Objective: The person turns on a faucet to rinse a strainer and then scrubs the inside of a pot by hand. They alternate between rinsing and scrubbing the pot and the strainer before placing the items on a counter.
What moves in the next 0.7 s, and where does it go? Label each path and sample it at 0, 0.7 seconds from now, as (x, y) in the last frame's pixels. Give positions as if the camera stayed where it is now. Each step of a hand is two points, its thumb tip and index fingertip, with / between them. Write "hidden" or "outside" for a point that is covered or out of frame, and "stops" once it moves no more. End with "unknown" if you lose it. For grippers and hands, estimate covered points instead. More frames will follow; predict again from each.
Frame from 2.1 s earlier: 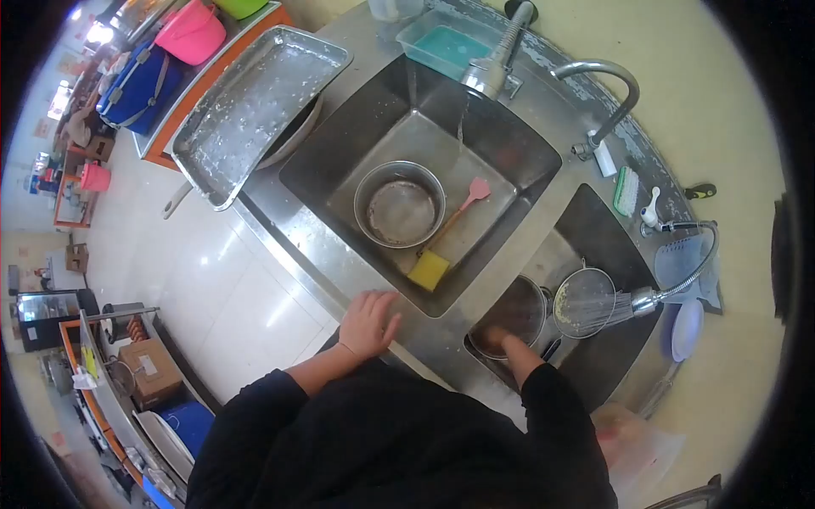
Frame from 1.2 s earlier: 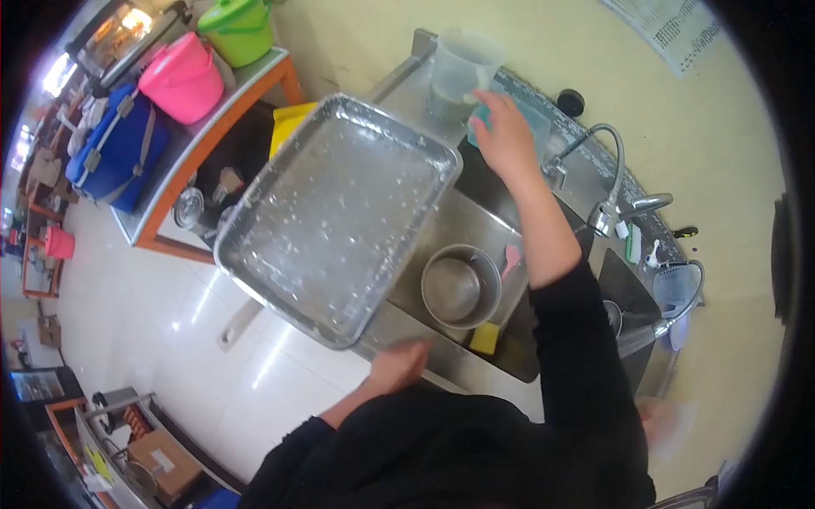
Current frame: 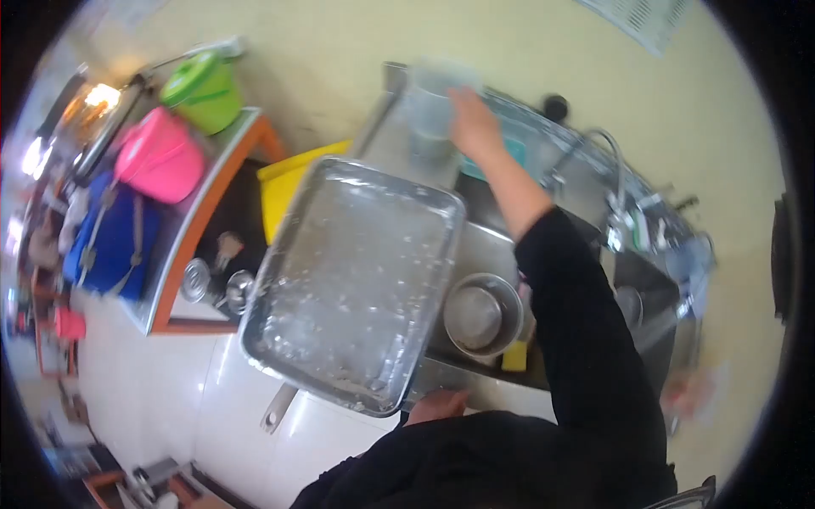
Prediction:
small clear plastic measuring jug: (437, 108) (433, 167)
right hand: (464, 117)/(455, 90) (520, 320)/(512, 312)

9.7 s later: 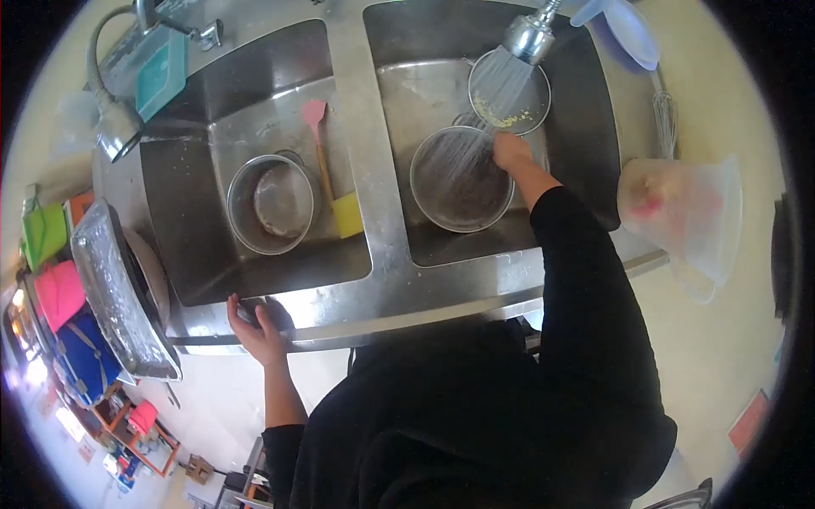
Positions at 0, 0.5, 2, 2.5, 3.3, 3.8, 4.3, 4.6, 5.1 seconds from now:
large metal pot: (462, 179) (481, 155) (446, 176) stops
left hand: (257, 307)/(232, 299) (257, 307)/(231, 298) (257, 310)/(230, 300) (254, 310)/(227, 303) (295, 273)/(292, 262) (349, 200)/(350, 201) (262, 301)/(240, 296) (259, 312)/(231, 304) (259, 320)/(232, 308)
right hand: (501, 149)/(499, 139) (522, 138)/(525, 134) outside/(595, 3) (464, 169)/(460, 161) (434, 209)/(438, 204) (500, 203)/(487, 178) (684, 316)/(687, 310) (483, 39)/(428, 67) (310, 170)/(315, 159)

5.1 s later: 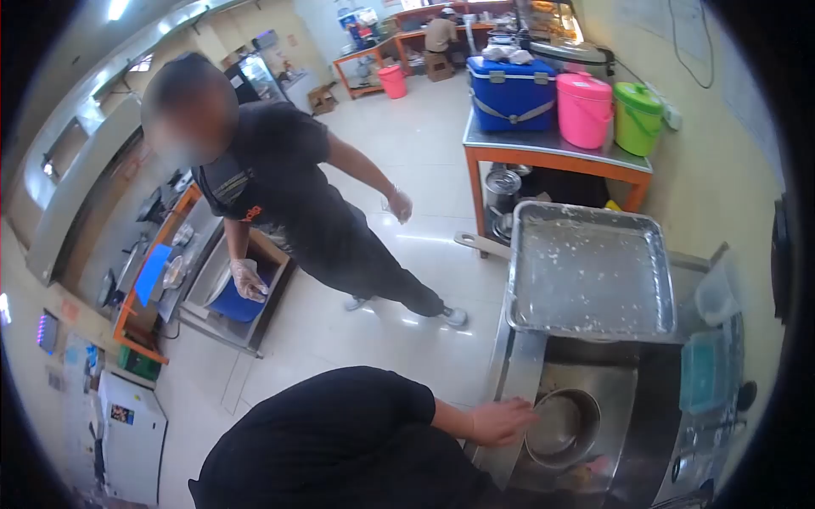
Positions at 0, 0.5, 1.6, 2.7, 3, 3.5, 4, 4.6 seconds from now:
right hand: (561, 444)/(565, 446) (539, 483)/(547, 480) outside outside outside outside outside outside

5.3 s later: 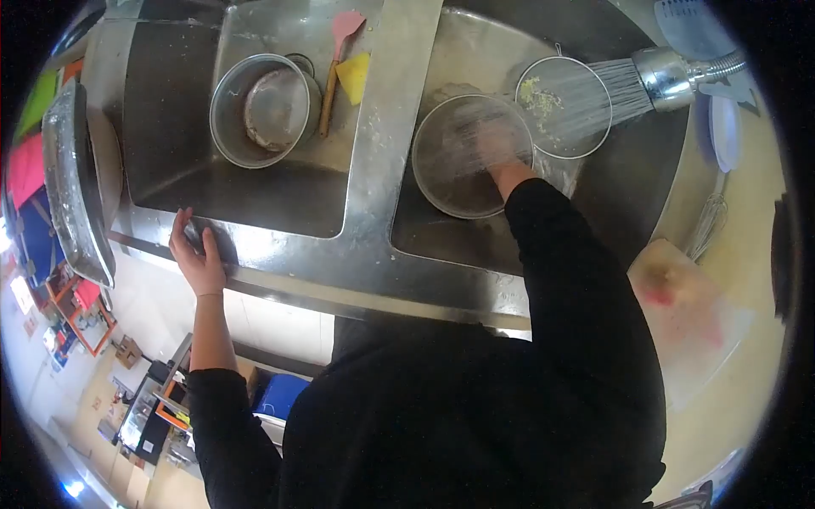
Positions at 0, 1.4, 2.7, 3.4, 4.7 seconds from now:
left hand: (205, 230)/(181, 210) (204, 230)/(179, 212) (204, 231)/(177, 211) (204, 231)/(178, 211) (225, 234)/(202, 214)
right hand: (481, 139)/(481, 134) (449, 174)/(450, 170) (493, 148)/(491, 140) (468, 138)/(476, 130) (536, 152)/(514, 131)

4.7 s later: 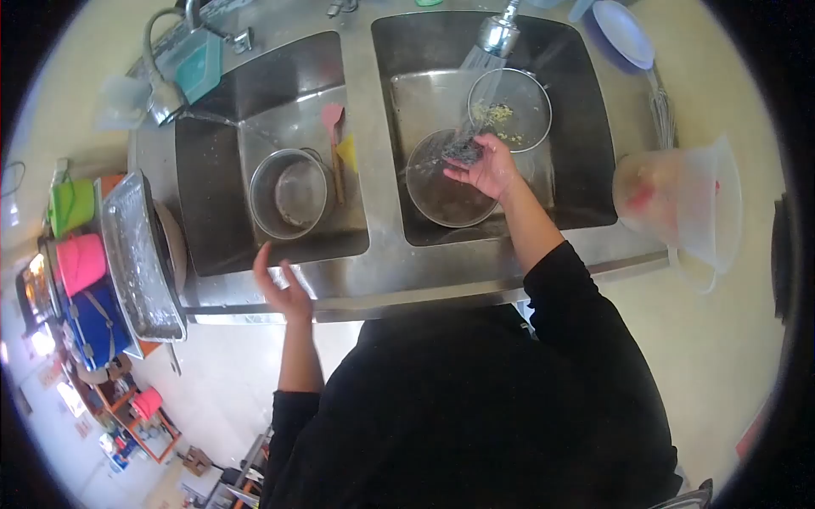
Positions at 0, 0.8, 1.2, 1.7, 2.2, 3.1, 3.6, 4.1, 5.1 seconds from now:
large metal pot: (452, 179) (452, 179) (455, 179) (457, 178) (490, 163) (500, 163) (515, 154) (546, 106) (519, 141)
steel wool scrubber: (462, 153) (478, 160) (502, 148) (524, 157) (548, 167) (554, 201) (565, 194) (553, 180) (598, 218)
left hand: (284, 261)/(265, 247) (423, 120)/(417, 110) (433, 188)/(435, 190) (428, 196)/(421, 197) (445, 161)/(434, 159) (494, 106)/(487, 112) (533, 86)/(526, 91) (612, 75)/(606, 71) (481, 153)/(461, 99)
right hand: (472, 138)/(458, 135) (472, 127)/(461, 136) (490, 161)/(501, 148) (506, 169)/(502, 153) (542, 172)/(545, 152) (547, 184)/(541, 180) (557, 173)/(550, 169) (546, 152)/(551, 158) (592, 193)/(587, 167)

